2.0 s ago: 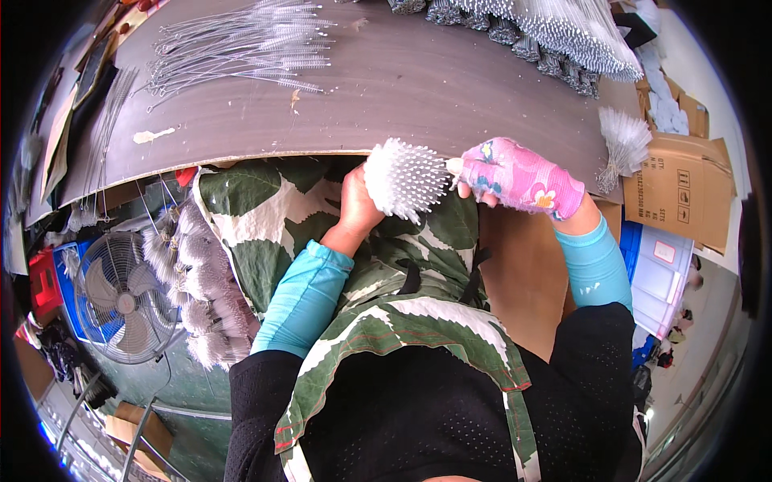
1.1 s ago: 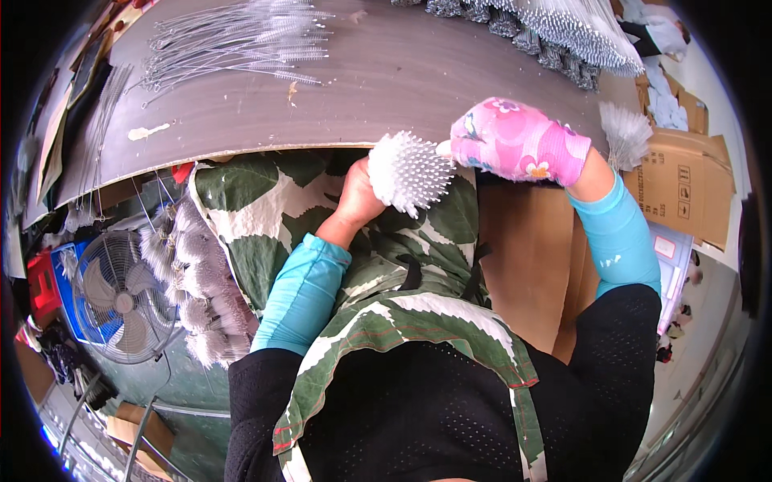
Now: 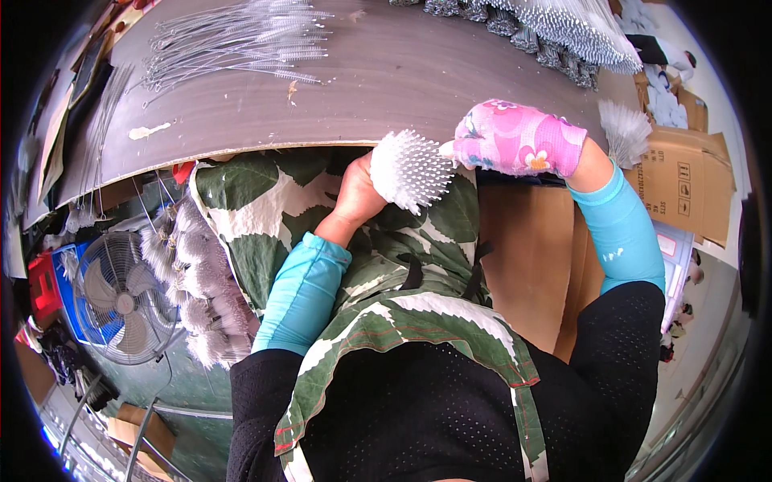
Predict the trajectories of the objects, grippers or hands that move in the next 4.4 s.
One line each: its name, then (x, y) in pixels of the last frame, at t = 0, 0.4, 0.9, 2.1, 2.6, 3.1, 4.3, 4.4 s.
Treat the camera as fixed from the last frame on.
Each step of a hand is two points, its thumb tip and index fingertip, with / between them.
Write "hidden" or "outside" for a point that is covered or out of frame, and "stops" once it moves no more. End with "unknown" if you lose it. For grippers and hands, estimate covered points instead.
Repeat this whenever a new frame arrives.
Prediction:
right hand: (450, 152)/(477, 158) (443, 158)/(467, 152) (451, 157)/(475, 153) (450, 159)/(474, 152) (450, 160)/(477, 161) (444, 161)/(470, 167) (450, 169)/(477, 185) (449, 168)/(475, 182)

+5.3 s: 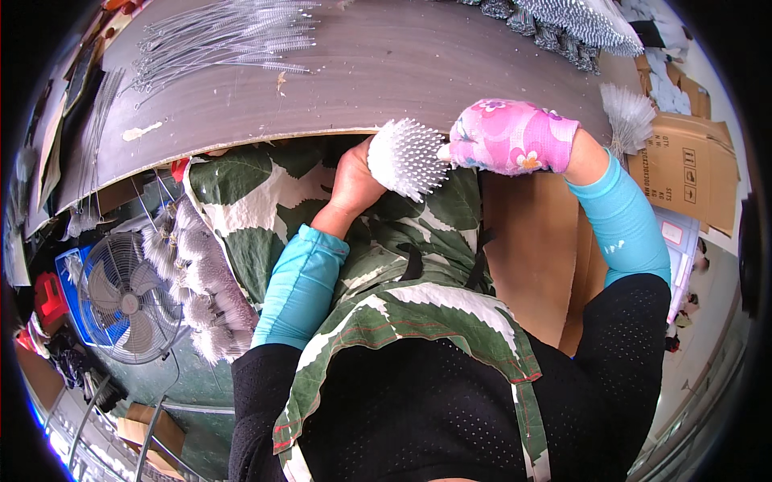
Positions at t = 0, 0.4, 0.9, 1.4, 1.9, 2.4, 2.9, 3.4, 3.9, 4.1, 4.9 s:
right hand: (445, 157)/(471, 155) (443, 159)/(469, 163) (437, 158)/(470, 173) (434, 154)/(467, 175) (436, 157)/(470, 171) (445, 157)/(476, 181) (438, 158)/(471, 179) (437, 158)/(468, 177) (447, 159)/(468, 156) (442, 164)/(468, 153) (441, 157)/(467, 178)

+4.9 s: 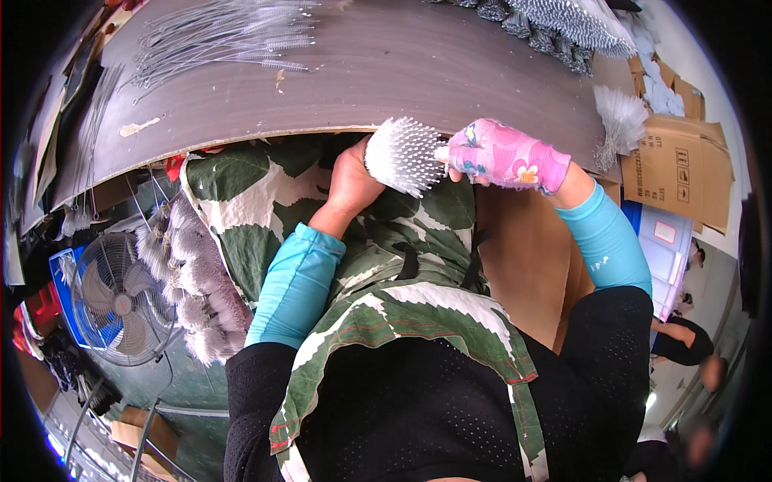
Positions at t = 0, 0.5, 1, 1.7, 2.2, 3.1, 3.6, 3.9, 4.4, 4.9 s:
right hand: (438, 155)/(463, 177) (457, 165)/(474, 177) (457, 164)/(472, 167) (450, 169)/(470, 184) (440, 170)/(463, 186) (437, 165)/(465, 181) (441, 167)/(462, 168) (441, 164)/(459, 169) (436, 170)/(455, 166) (456, 174)/(436, 122)

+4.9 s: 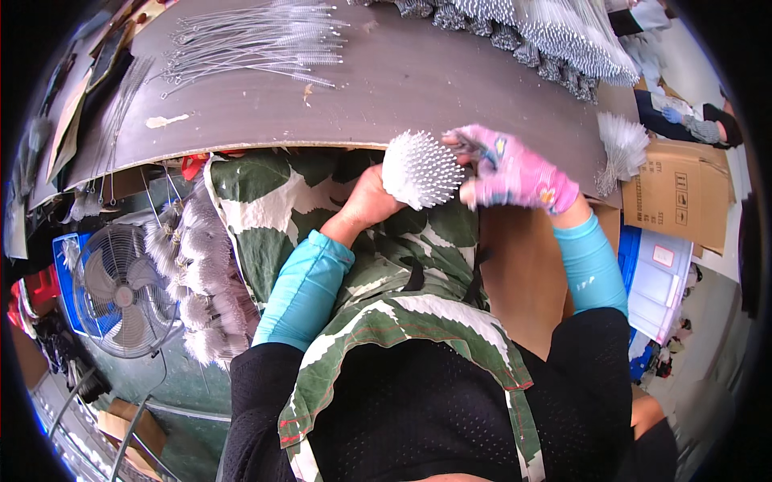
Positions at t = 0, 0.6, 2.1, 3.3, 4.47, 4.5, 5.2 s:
bundle of white wire brushes: (421, 170) (398, 164) (397, 171) (400, 170) stops
left hand: (417, 191)/(420, 170) (410, 190)/(387, 155) (393, 177)/(392, 158) (394, 175)/(388, 159) (396, 176)/(385, 158) (395, 177)/(385, 160) (397, 176)/(383, 152)
right hand: (465, 194)/(449, 145) (385, 198)/(426, 148) (438, 169)/(452, 185) (418, 168)/(450, 181) (422, 164)/(456, 178) (424, 162)/(458, 176) (412, 156)/(446, 178)

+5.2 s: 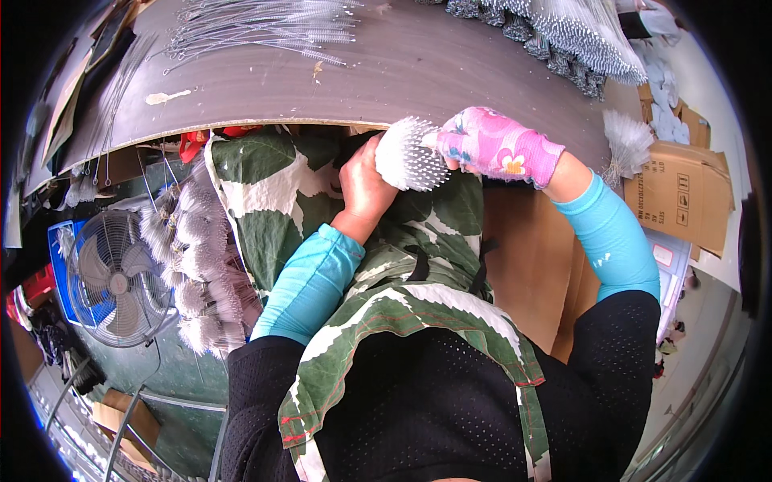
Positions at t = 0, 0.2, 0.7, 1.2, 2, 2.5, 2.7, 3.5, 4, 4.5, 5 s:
right hand: (426, 140)/(458, 164) (436, 139)/(468, 164) (431, 146)/(460, 157) (419, 141)/(454, 157) (417, 142)/(437, 134) (426, 139)/(456, 139) (427, 147)/(446, 145) (440, 140)/(452, 143) (428, 134)/(444, 132) (444, 135)/(471, 147) (434, 131)/(458, 154)

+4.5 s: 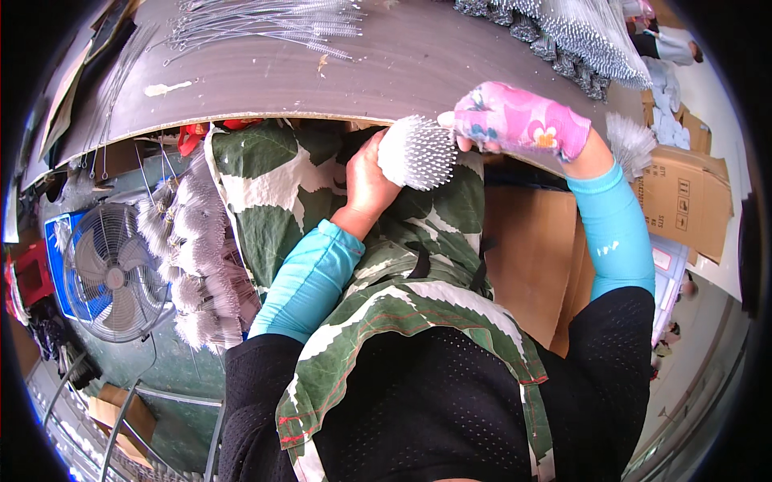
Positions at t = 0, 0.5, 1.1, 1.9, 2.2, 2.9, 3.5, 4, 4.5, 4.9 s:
bundle of white wire brushes: (416, 152) (412, 151) (419, 154) (417, 156) (416, 151) (409, 150) (413, 151) (419, 150) (411, 138) (399, 144)
left hand: (411, 161)/(399, 136) (410, 162)/(404, 150) (411, 160)/(406, 142) (412, 163)/(400, 140) (416, 163)/(405, 138) (411, 164)/(413, 151) (412, 166)/(406, 153) (415, 164)/(410, 147) (430, 195)/(438, 153) (423, 171)/(413, 136)
right hand: (449, 132)/(476, 145) (439, 128)/(462, 151) (418, 125)/(448, 131) (447, 149)/(441, 135) (438, 135)/(466, 154) (456, 161)/(476, 184) (449, 156)/(470, 152) (463, 157)/(481, 155) (453, 185)/(458, 114) (398, 178)/(436, 117)

